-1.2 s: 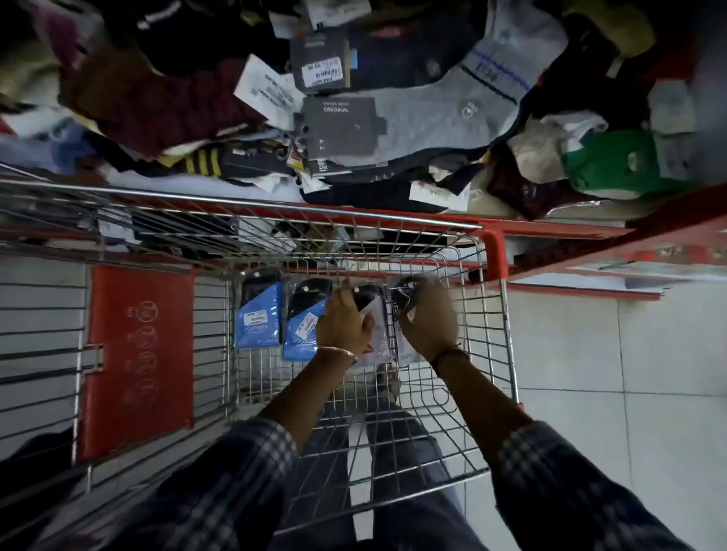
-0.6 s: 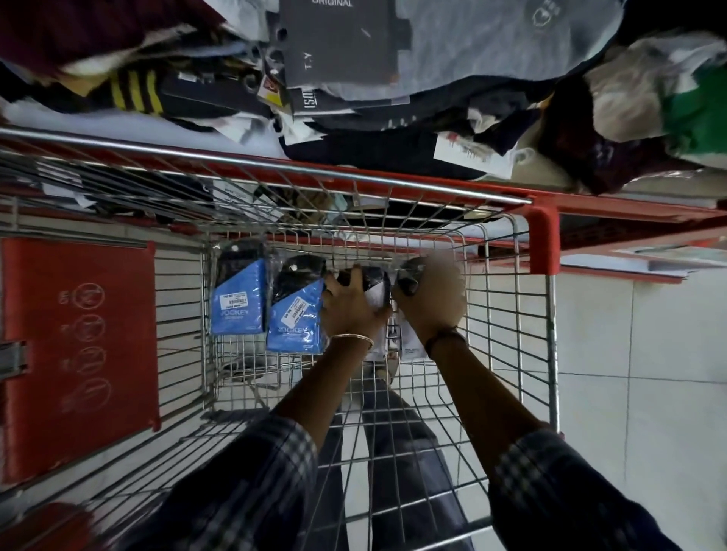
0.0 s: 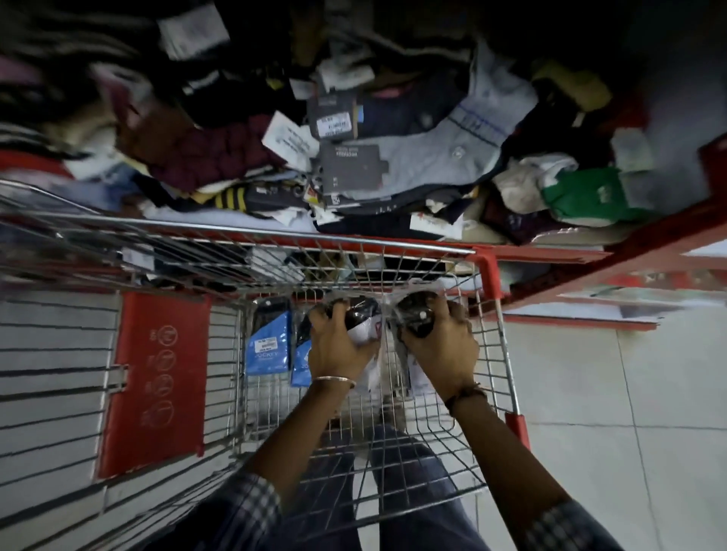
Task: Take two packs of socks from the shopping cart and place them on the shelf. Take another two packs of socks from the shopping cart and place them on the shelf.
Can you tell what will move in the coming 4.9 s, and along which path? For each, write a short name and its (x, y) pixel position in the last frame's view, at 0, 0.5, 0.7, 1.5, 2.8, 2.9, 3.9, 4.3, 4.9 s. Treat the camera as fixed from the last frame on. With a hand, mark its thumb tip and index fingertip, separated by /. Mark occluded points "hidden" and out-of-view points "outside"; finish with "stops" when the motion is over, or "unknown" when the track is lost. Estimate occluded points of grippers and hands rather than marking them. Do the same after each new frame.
grey and black Reebok sock pack: (357, 341) (339, 270) (348, 195) hidden outside outside hidden hidden hidden
grey and black Reebok sock pack: (423, 339) (483, 270) (554, 192) hidden outside outside hidden hidden hidden
blue and black Jockey sock pack: (306, 347) (306, 347) (306, 347) (306, 347) (306, 347) (306, 347) (306, 347) (306, 347) (340, 349)
left hand: (382, 340)/(351, 310) (377, 284)/(324, 229) (411, 214)/(325, 125) unknown
right hand: (398, 329)/(430, 299) (444, 262)/(514, 222) (506, 188)/(625, 127) unknown

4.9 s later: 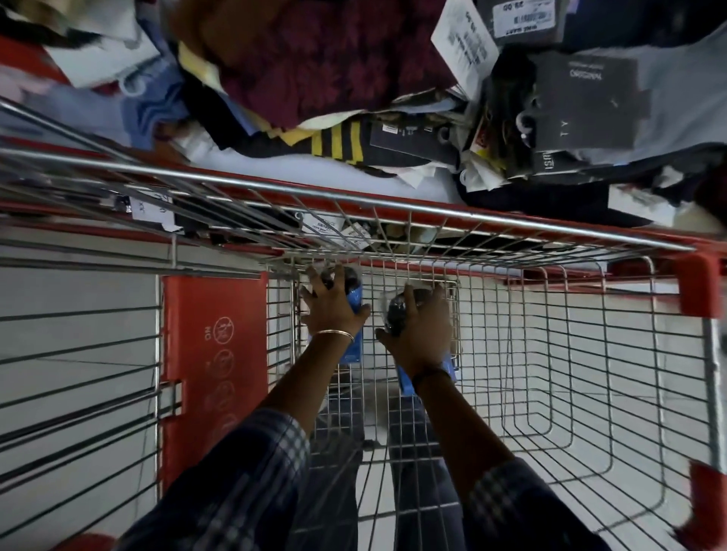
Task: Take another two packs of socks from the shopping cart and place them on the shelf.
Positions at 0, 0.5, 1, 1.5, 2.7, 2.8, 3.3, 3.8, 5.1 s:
blue and black Jockey sock pack: (341, 315) (343, 333) (359, 381) hidden hidden hidden hidden hidden hidden
blue and black Jockey sock pack: (420, 339) (425, 346) (514, 357) hidden hidden hidden hidden hidden hidden
left hand: (366, 305)/(339, 263) (368, 328)/(341, 277) (411, 350)/(345, 266) unknown
right hand: (378, 332)/(411, 284) (398, 333)/(424, 286) (472, 344)/(553, 288) unknown

